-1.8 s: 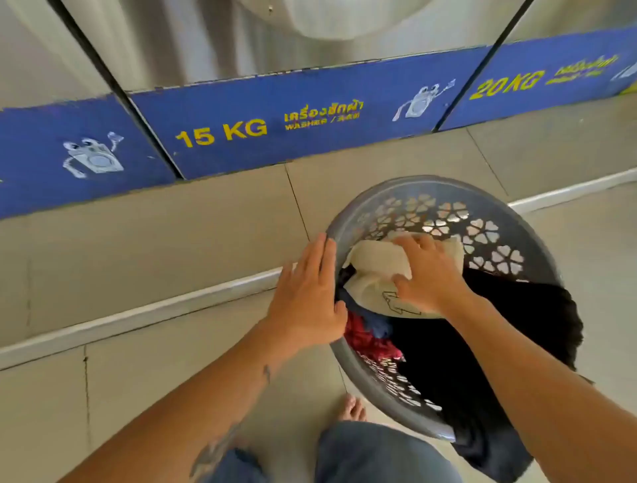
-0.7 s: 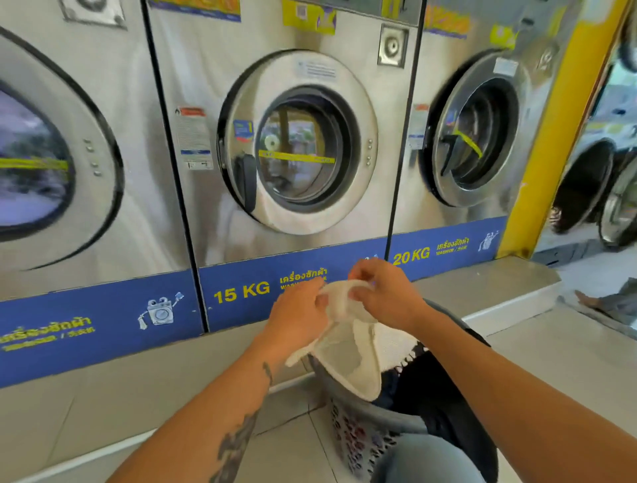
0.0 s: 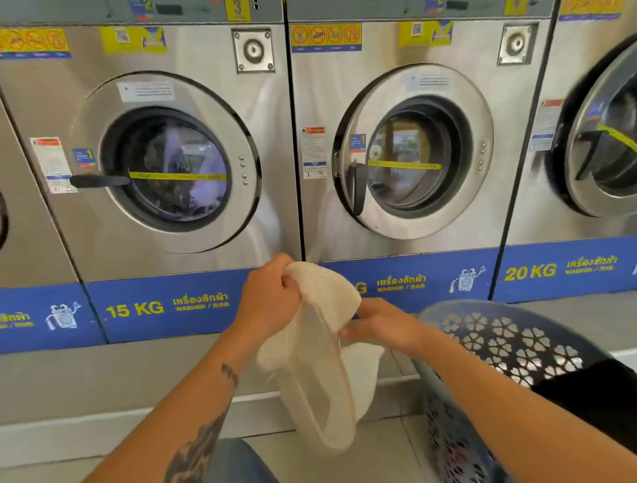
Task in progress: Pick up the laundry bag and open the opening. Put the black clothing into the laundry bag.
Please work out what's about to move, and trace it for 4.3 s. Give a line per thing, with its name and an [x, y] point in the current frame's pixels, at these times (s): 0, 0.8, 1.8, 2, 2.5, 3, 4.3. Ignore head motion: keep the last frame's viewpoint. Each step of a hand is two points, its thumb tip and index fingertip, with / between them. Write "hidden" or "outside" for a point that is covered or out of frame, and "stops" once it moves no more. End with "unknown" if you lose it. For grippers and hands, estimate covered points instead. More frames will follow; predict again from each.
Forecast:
cream mesh laundry bag: [318, 354] [357, 385] [401, 388] [409, 396] [402, 385] [378, 382] [366, 373]
black garment: [592, 398] [592, 398] [584, 434] [591, 432] [515, 389] [452, 382] [424, 391]
left hand: [284, 276]/[295, 279] [341, 330]/[354, 322] [396, 341]/[413, 333] [409, 362]/[417, 338] [387, 343]/[409, 334] [362, 349]/[383, 339] [367, 339]/[378, 318]
right hand: [341, 332]/[327, 319] [388, 333]/[391, 327] [541, 413]/[537, 371] [572, 429]/[562, 403] [499, 339]/[473, 322] [440, 399]/[422, 363] [420, 379]/[410, 348]

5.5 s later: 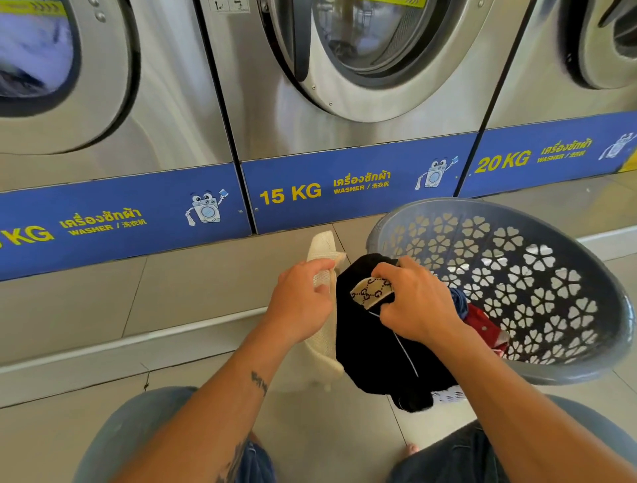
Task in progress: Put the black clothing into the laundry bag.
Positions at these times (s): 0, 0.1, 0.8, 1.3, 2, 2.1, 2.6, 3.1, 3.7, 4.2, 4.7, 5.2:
cream mesh laundry bag: [322, 324] [325, 323] [276, 307] [282, 309] [285, 337] [276, 346] [253, 344] [274, 336] [276, 367] [285, 383] [290, 376] [297, 380]
black garment: [380, 339] [380, 343] [359, 289] [364, 299] [361, 327] [352, 337] [309, 372] [327, 365] [319, 376] [330, 400] [323, 381] [320, 385]
left hand: [323, 284]/[335, 258] [324, 284]/[335, 256] [279, 260]/[294, 224] [286, 267]/[295, 232] [281, 277]/[293, 248] [270, 290]/[286, 257] [275, 298]/[283, 257] [268, 299]/[297, 269] [279, 356]/[293, 324] [269, 368]/[289, 326] [273, 358]/[293, 322] [282, 360]/[303, 326]
right hand: [383, 301]/[369, 274] [381, 296]/[366, 272] [306, 306]/[298, 267] [328, 311]/[314, 271] [331, 290]/[327, 260] [318, 300]/[315, 270] [300, 315]/[291, 293] [305, 305]/[322, 308] [310, 356]/[296, 314] [316, 387]/[300, 353] [307, 357]/[310, 340] [320, 401]/[310, 364]

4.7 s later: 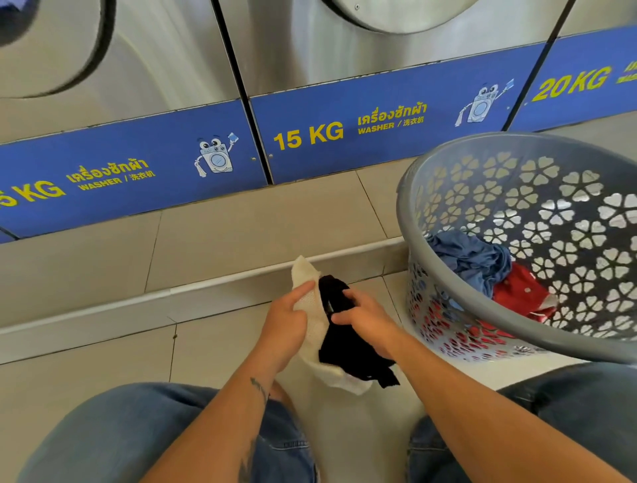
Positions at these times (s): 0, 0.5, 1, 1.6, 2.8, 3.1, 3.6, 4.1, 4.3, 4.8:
cream mesh laundry bag: [314, 337] [321, 341] [336, 329] [315, 341] [315, 356] [344, 385] [353, 370] [345, 374] [353, 368] [353, 321]
black garment: [348, 341] [345, 344] [357, 297] [358, 338] [360, 334] [353, 301] [369, 317] [363, 338] [364, 334] [380, 301]
left hand: [295, 318]/[316, 280] [305, 320]/[327, 285] [313, 320]/[328, 271] [309, 312]/[333, 264] [303, 317]/[328, 270] [302, 320]/[328, 269] [305, 315]/[336, 266] [303, 335]/[332, 290] [304, 325]/[331, 279] [333, 239]/[346, 210]
right hand: [332, 317]/[334, 299] [346, 361]/[335, 322] [365, 311]/[344, 287] [364, 335]/[356, 305] [375, 359]/[367, 335] [354, 334]/[332, 315] [374, 347]/[363, 325] [367, 362]/[358, 351] [377, 335]/[354, 315] [482, 248]/[459, 220]

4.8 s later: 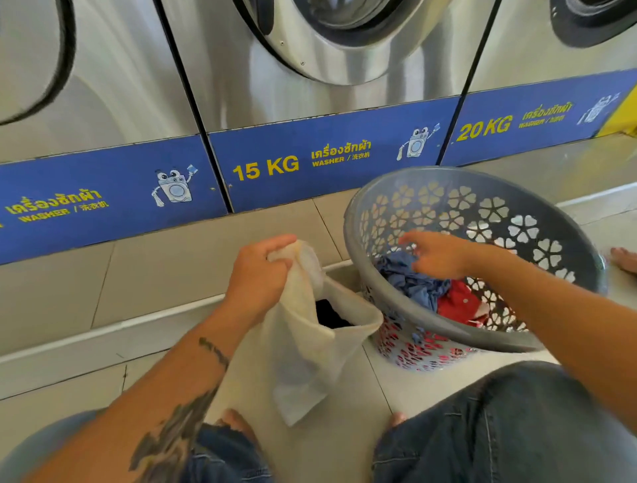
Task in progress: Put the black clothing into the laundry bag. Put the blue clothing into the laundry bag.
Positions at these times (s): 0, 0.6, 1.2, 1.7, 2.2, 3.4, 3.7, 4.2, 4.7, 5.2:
cream mesh laundry bag: [307, 337] [303, 298] [301, 289] [290, 309] [297, 303] [289, 327] [285, 369] [275, 372] stops
black garment: [330, 316] [322, 286] [321, 269] [321, 279] hidden hidden hidden hidden hidden hidden
blue garment: [411, 279] [417, 285] [403, 265] [336, 223] [332, 267] [329, 288] [316, 334] [296, 335] [297, 331] [294, 336]
left hand: [286, 260]/[297, 234] [286, 252]/[303, 228] [279, 210]/[289, 192] [285, 202]/[293, 171] [275, 214]/[290, 185] [264, 255]/[283, 233] [263, 311]/[280, 299] [251, 307]/[268, 291] [252, 300]/[268, 286] [250, 301]/[264, 286]
right hand: [418, 264]/[399, 241] [396, 307]/[388, 274] [407, 256]/[410, 247] [336, 250]/[344, 234] [349, 251]/[330, 228] [337, 330]/[321, 298] [331, 312]/[331, 310] [301, 347]/[314, 317] [277, 337]/[273, 323] [290, 369]/[279, 358]

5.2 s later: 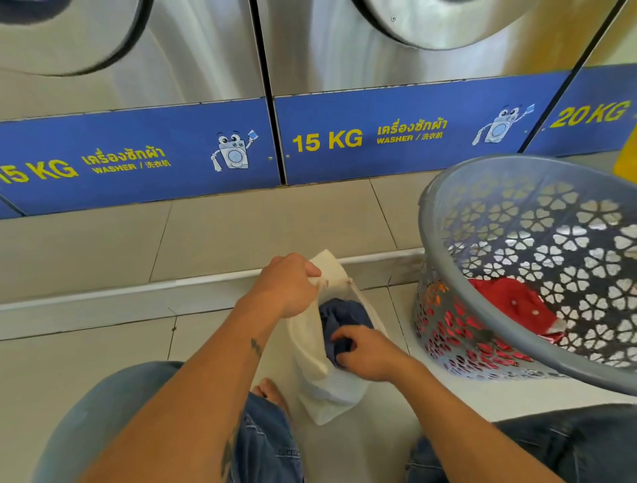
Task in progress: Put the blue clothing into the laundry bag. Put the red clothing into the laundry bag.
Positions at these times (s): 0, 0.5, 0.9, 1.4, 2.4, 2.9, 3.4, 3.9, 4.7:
cream mesh laundry bag: [323, 357] [329, 353] [340, 333] [396, 331] [391, 301] [386, 316] [375, 327] [367, 288] [370, 321]
blue garment: [344, 324] [356, 326] [365, 317] [426, 300] [415, 287] [415, 297] [414, 307] hidden hidden
red garment: [513, 306] [513, 306] [513, 306] [513, 306] [486, 325] [503, 306] [534, 249] [447, 263] [442, 272]
left hand: [308, 282]/[321, 268] [310, 281]/[326, 271] [337, 265]/[359, 246] [378, 255]/[397, 225] [382, 242]/[396, 226] [368, 246]/[393, 228] [358, 219]/[390, 196] [370, 195]/[404, 158] [360, 241]/[387, 211]
right hand: [338, 357]/[327, 343] [324, 346]/[319, 344] [371, 316]/[344, 300] [499, 266]/[485, 229] [480, 330]/[468, 300] [519, 293]/[493, 284] [546, 210]/[552, 195] [398, 292]/[378, 270] [416, 287]/[409, 247]

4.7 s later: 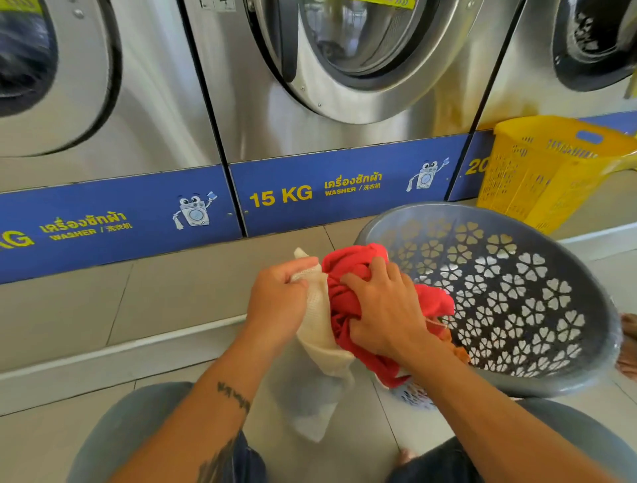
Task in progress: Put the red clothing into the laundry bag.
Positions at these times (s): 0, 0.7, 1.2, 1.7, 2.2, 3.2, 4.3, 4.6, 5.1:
cream mesh laundry bag: [314, 354] [274, 434] [273, 432] [275, 425] [267, 414] [280, 410] [285, 414] [281, 415] [285, 407]
red garment: [373, 304] [310, 398] [311, 395] [311, 400] [289, 380] [303, 383] [312, 379] [301, 382] [311, 365]
left hand: [301, 283]/[321, 257] [237, 383]/[259, 346] [228, 378]/[255, 343] [248, 364]/[266, 334] [239, 360]/[263, 332] [244, 366]/[269, 333] [248, 353]/[269, 325] [249, 365]/[275, 337] [246, 348]/[268, 323]
right hand: [354, 319]/[347, 285] [301, 397]/[282, 373] [294, 401]/[273, 383] [316, 406]/[305, 372] [277, 403]/[263, 396] [306, 392]/[308, 339] [325, 401]/[330, 365] [307, 394]/[311, 360] [314, 420]/[293, 400]

